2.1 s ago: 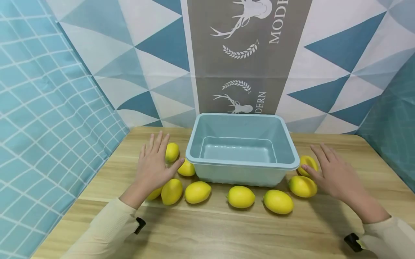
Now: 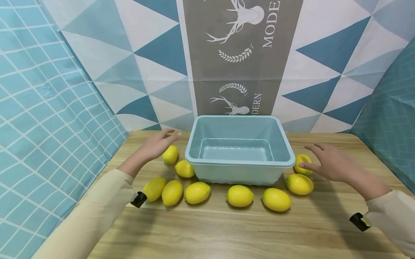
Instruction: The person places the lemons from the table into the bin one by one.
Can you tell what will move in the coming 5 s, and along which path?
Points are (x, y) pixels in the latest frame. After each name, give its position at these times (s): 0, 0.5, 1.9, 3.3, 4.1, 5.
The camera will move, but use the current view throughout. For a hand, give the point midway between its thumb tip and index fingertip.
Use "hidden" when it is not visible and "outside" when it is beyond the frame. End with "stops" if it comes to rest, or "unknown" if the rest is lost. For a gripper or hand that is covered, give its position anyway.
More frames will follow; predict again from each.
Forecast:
left hand: (172, 132) (174, 127) (187, 125) (188, 134) stops

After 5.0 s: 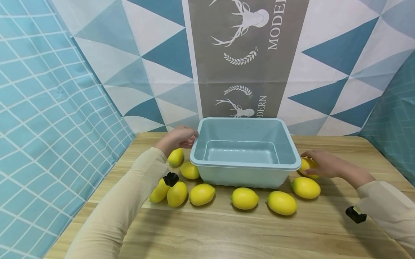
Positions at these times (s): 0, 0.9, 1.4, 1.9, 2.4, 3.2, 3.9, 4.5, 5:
yellow lemon: (309, 167) (309, 167) (309, 167) (312, 163) (313, 156) (313, 149) (312, 143) (311, 138) (310, 132)
right hand: (300, 166) (300, 169) (302, 171) (305, 167) (306, 160) (305, 154) (305, 148) (305, 144) (304, 138)

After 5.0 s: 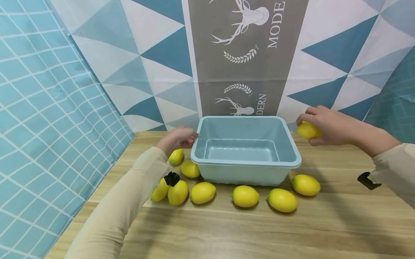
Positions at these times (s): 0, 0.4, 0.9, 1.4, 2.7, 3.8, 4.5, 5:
yellow lemon: (310, 130) (306, 128) (295, 125) (286, 123) (261, 120) (245, 126) (254, 145) (246, 151)
right hand: (304, 135) (298, 132) (288, 130) (280, 128) (255, 124) (240, 130) (246, 138) (254, 136)

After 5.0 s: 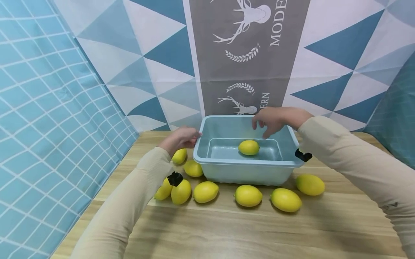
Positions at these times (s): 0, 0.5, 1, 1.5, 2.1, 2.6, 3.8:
right hand: (256, 135) (266, 139) (273, 139) (286, 132) (301, 132) (315, 141) (312, 168)

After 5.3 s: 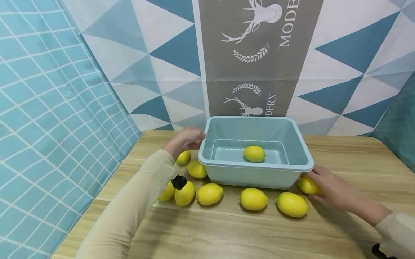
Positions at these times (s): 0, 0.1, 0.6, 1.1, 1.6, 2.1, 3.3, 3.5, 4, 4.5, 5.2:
yellow lemon: (311, 185) (311, 185) (315, 187) (320, 186) (324, 178) (327, 171) (331, 155) (331, 153) (329, 149) (326, 145) (319, 141)
right hand: (302, 186) (302, 188) (305, 190) (313, 190) (317, 181) (319, 176) (324, 160) (325, 159) (323, 155) (320, 151) (313, 147)

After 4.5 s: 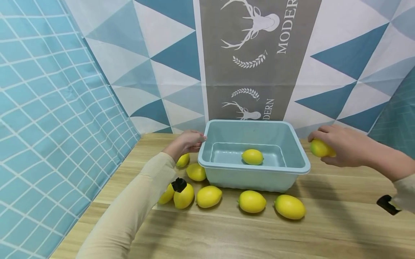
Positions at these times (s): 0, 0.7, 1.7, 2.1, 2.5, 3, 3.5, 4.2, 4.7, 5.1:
yellow lemon: (322, 148) (316, 145) (307, 141) (301, 138) (294, 136) (285, 134) (275, 134) (265, 138) (269, 142) (267, 158)
right hand: (316, 154) (310, 151) (300, 145) (295, 143) (290, 142) (281, 140) (271, 140) (262, 142) stops

